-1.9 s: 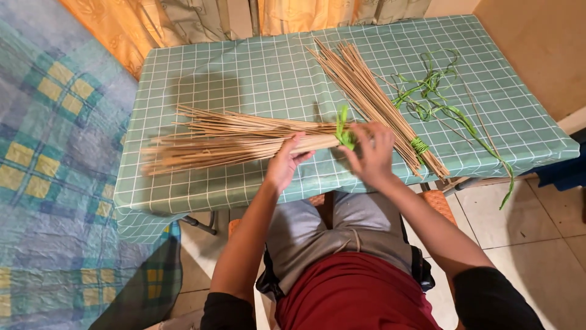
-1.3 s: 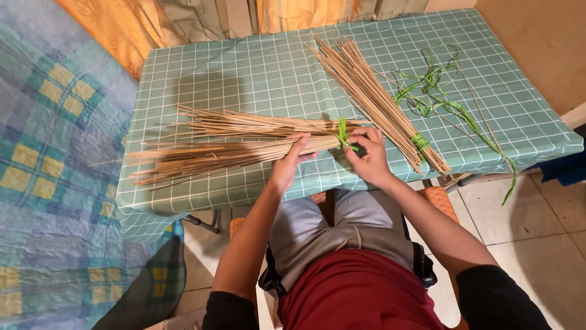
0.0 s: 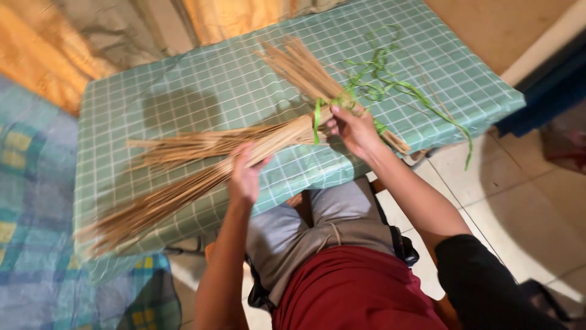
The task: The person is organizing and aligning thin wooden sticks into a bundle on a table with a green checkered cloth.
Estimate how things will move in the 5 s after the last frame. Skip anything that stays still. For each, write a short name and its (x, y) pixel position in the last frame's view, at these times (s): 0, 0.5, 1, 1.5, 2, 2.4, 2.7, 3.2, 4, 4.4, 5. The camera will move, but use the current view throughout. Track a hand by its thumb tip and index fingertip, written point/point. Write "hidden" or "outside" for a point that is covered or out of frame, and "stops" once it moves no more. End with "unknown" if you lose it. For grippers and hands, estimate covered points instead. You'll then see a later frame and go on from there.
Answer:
bundle of thin wooden sticks: (229, 167) (212, 172) (197, 181) (209, 145) (232, 134) stops
green plastic tie string: (330, 108) (401, 30) hidden hidden hidden hidden hidden hidden hidden hidden hidden
bundle of thin wooden sticks: (325, 84) (325, 84) (325, 84) (325, 84) (325, 84) (325, 84) (325, 84) (325, 84) (325, 84) (333, 91) (264, 87)
green plastic tie string: (378, 127) (378, 127) (378, 127) (378, 127) (378, 127) (378, 127) (378, 127) (378, 127) hidden hidden (345, 119)
left hand: (248, 150)/(250, 144) (243, 147)/(247, 143) (243, 147)/(247, 142) (244, 142)/(249, 142) (248, 145)/(261, 148) (247, 146)/(260, 148) (251, 146)/(261, 148) (252, 149)/(260, 149) (250, 149)/(252, 145) (249, 149)/(251, 146) (255, 149)/(256, 144)
right hand: (336, 107)/(337, 108) (417, 28)/(404, 33) (269, 156)/(263, 109) (272, 147)/(255, 133) (280, 144)/(269, 122) (327, 204)/(327, 200) (328, 204)/(331, 202) (327, 203)/(330, 202) (373, 120)/(370, 117) (366, 125)/(374, 122) (330, 121)/(333, 110)

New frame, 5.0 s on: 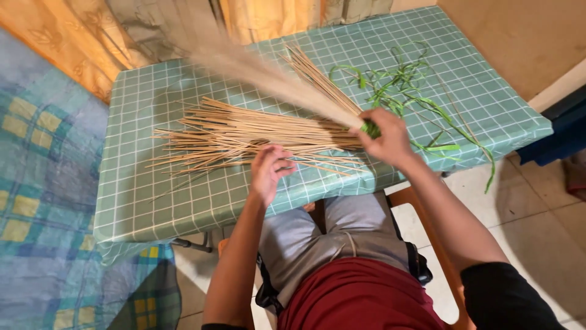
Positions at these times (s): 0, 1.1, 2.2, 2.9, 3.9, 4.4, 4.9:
bundle of thin wooden sticks: (298, 90) (242, 172) (232, 171) (238, 171) (249, 162) (250, 165) (248, 156)
green plastic tie string: (370, 128) (315, 132) (321, 133) (314, 128) (444, 63) (490, 110) (490, 110)
left hand: (277, 150)/(278, 146) (286, 158)/(275, 158) (286, 158)/(272, 160) (280, 152)/(266, 155) (273, 151)/(258, 153) (280, 150)/(268, 154) (280, 148)/(273, 147)
right hand: (354, 130)/(359, 119) (317, 138)/(344, 103) (327, 144)/(332, 143) (353, 130)/(363, 128) (418, 57)/(422, 56) (361, 117)/(364, 100) (290, 167)/(278, 146)

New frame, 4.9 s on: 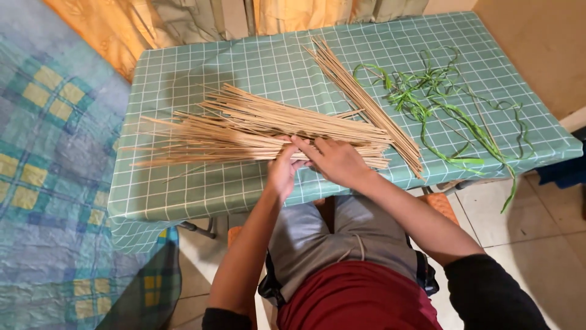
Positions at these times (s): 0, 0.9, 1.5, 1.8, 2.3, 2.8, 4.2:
bundle of thin wooden sticks: (266, 147) (282, 138) stops
left hand: (298, 142)/(291, 140) (317, 150)/(317, 146) (303, 147)/(310, 146) (301, 146)/(309, 146) (302, 146)/(309, 145) (303, 147)/(310, 146) (315, 153)/(320, 146)
right hand: (307, 162)/(298, 140) (356, 140)/(360, 116) (379, 148)/(392, 134) (385, 147)/(392, 135) (394, 141)/(395, 135) (405, 132)/(403, 126) (351, 167)/(341, 160)

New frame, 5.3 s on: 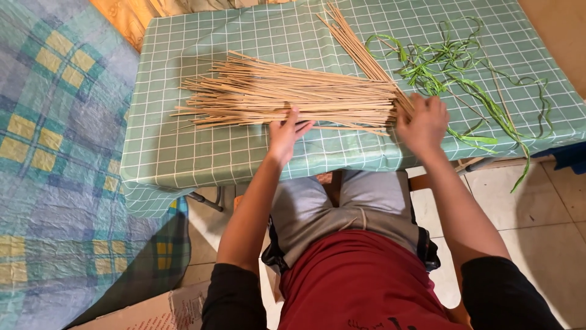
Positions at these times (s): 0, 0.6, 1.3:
left hand: (294, 110)/(296, 114) (301, 110)/(313, 128) (298, 108)/(312, 125)
right hand: (400, 111)/(411, 98) (405, 115)/(423, 101) (416, 116)/(425, 101)

